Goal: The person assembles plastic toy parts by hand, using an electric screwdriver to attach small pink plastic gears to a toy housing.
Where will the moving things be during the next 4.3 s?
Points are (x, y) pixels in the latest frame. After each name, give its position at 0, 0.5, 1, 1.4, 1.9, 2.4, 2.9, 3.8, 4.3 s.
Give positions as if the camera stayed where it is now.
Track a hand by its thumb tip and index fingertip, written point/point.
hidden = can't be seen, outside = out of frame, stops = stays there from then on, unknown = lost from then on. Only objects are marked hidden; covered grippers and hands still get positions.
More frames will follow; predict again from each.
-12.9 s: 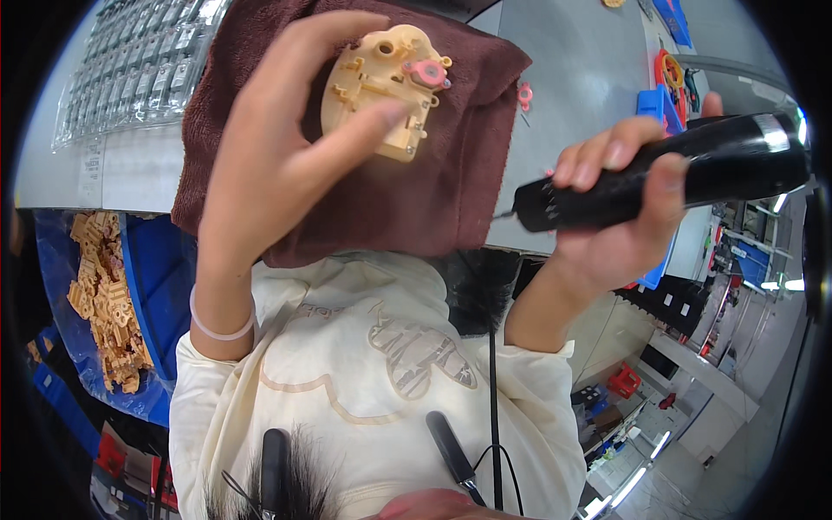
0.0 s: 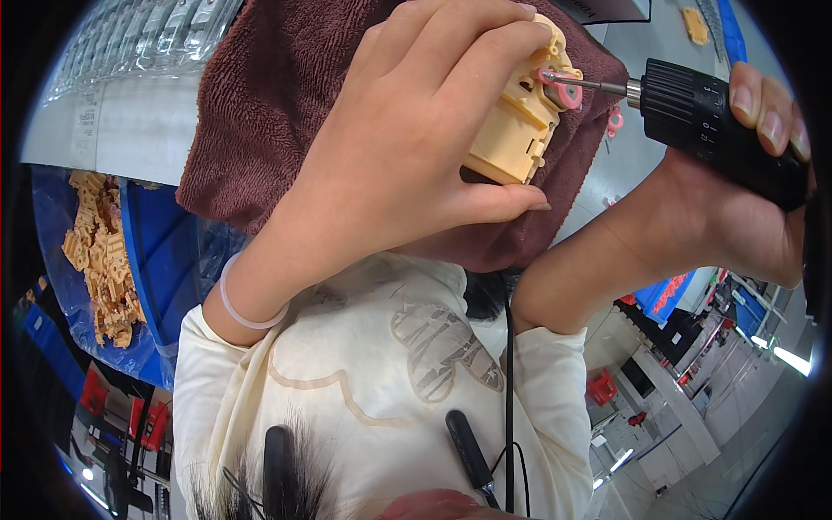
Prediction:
black electric screwdriver: (728, 133) (720, 124) (750, 169) (763, 207) (755, 239) (760, 246) (745, 241) (730, 246) (732, 244)
beige toy housing with pink gear: hidden hidden (518, 101) (511, 103) (515, 95) (499, 92) (486, 89) (479, 90) (491, 81)

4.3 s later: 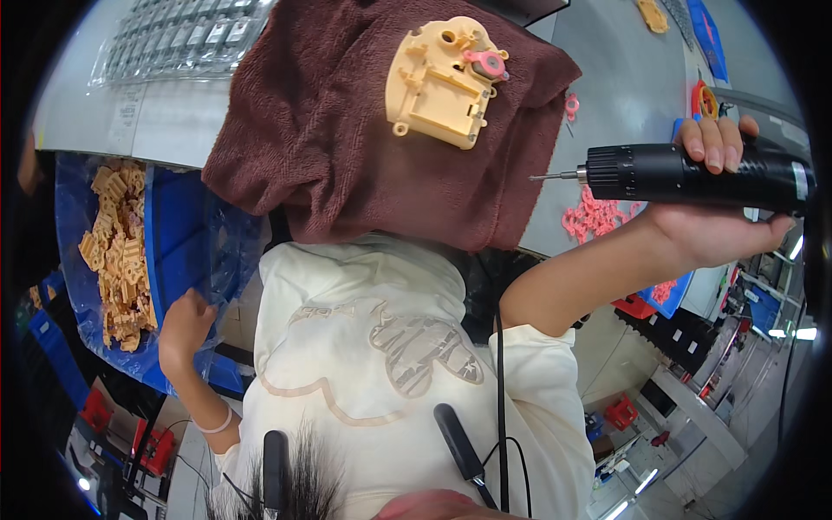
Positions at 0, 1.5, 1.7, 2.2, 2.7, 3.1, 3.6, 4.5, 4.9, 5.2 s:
black electric screwdriver: (695, 177) (662, 118) (663, 104) (665, 40) (662, 27) (669, 24) (660, 52) (461, 41) (484, 55) (472, 61)
beige toy housing with pink gear: (442, 82) (449, 86) (460, 100) (470, 100) (466, 75) (464, 82) (454, 92) stops
brown towel: (383, 136) (383, 136) (383, 136) (383, 136) (383, 136) (383, 136) (383, 125) (387, 127) (386, 132) (393, 119)
left hand: (205, 306)/(195, 307) (449, 113)/(483, 28) (462, 91)/(488, 33) (451, 88)/(470, 62) (442, 102)/(461, 71) (438, 104)/(461, 71) (300, 164)/(264, 121) (327, 139)/(329, 113) (307, 134)/(313, 106) (328, 134)/(336, 114)
right hand: (786, 226)/(752, 127) (779, 212)/(734, 40) (671, 72)/(711, 19) unknown

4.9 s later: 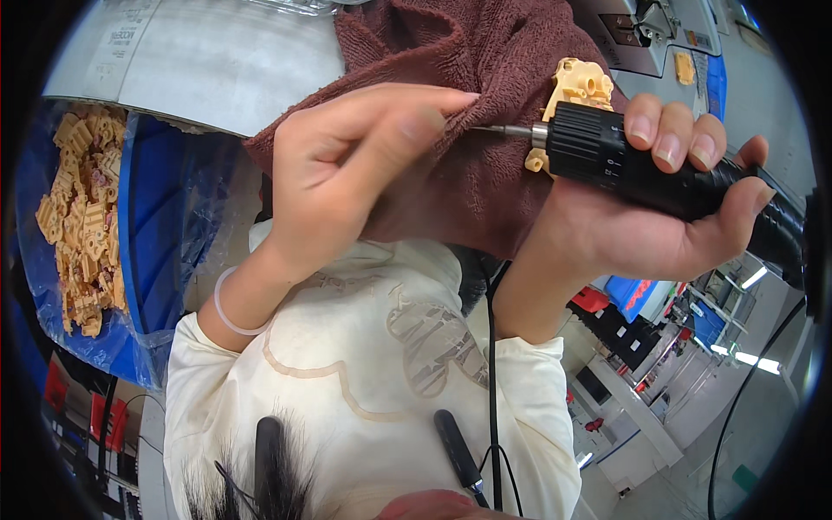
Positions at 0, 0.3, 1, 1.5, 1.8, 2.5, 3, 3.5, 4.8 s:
black electric screwdriver: (676, 175) (670, 178) (679, 190) (730, 233) (743, 223) (739, 76) (727, 57) (731, 79) (727, 165)
beige toy housing with pink gear: (576, 99) (576, 99) (576, 99) (576, 99) (599, 126) (598, 130) (600, 129) (593, 130) (592, 125)
left hand: (435, 129)/(449, 97) (460, 137)/(471, 116) (446, 136)/(452, 91) (477, 130)/(537, 82) (583, 153)/(634, 92) (567, 170)/(617, 96) (569, 191)/(621, 99) (561, 200)/(610, 84) (578, 176)/(596, 75)
right hand: (769, 237)/(768, 152) (766, 241)/(768, 158) (764, 240)/(752, 172) (779, 261)/(776, 219) (793, 250)/(788, 216) unknown

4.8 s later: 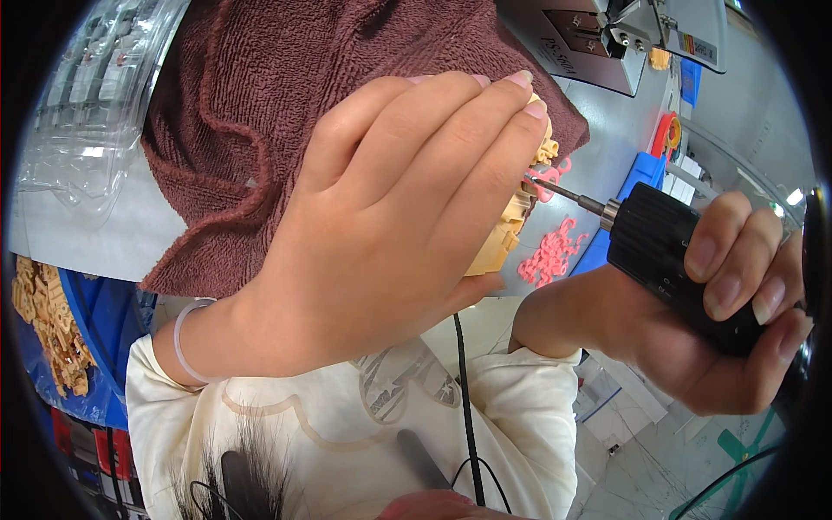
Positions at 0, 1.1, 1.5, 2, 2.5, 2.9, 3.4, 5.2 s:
black electric screwdriver: (709, 279) (697, 253) (691, 245) (703, 222) (672, 320) (660, 326) (663, 318) (600, 374)
beige toy housing with pink gear: (514, 201) (512, 204) (508, 211) (499, 228) (506, 258) (492, 258) (427, 308) hidden
left hand: (496, 253)/(529, 119) (472, 251)/(537, 120) (468, 246)/(536, 120) (491, 261)/(543, 147) (527, 282)/(547, 185) (450, 300)/(539, 232) (410, 352)/(427, 270) (639, 19)/(650, 3)
right hand: (774, 382)/(764, 343) (768, 346)/(754, 316) (762, 330)/(746, 295) (748, 291)/(737, 262) (719, 351)/(732, 315) (703, 349)/(718, 310) (695, 330)/(713, 289) (604, 371)/(612, 355)

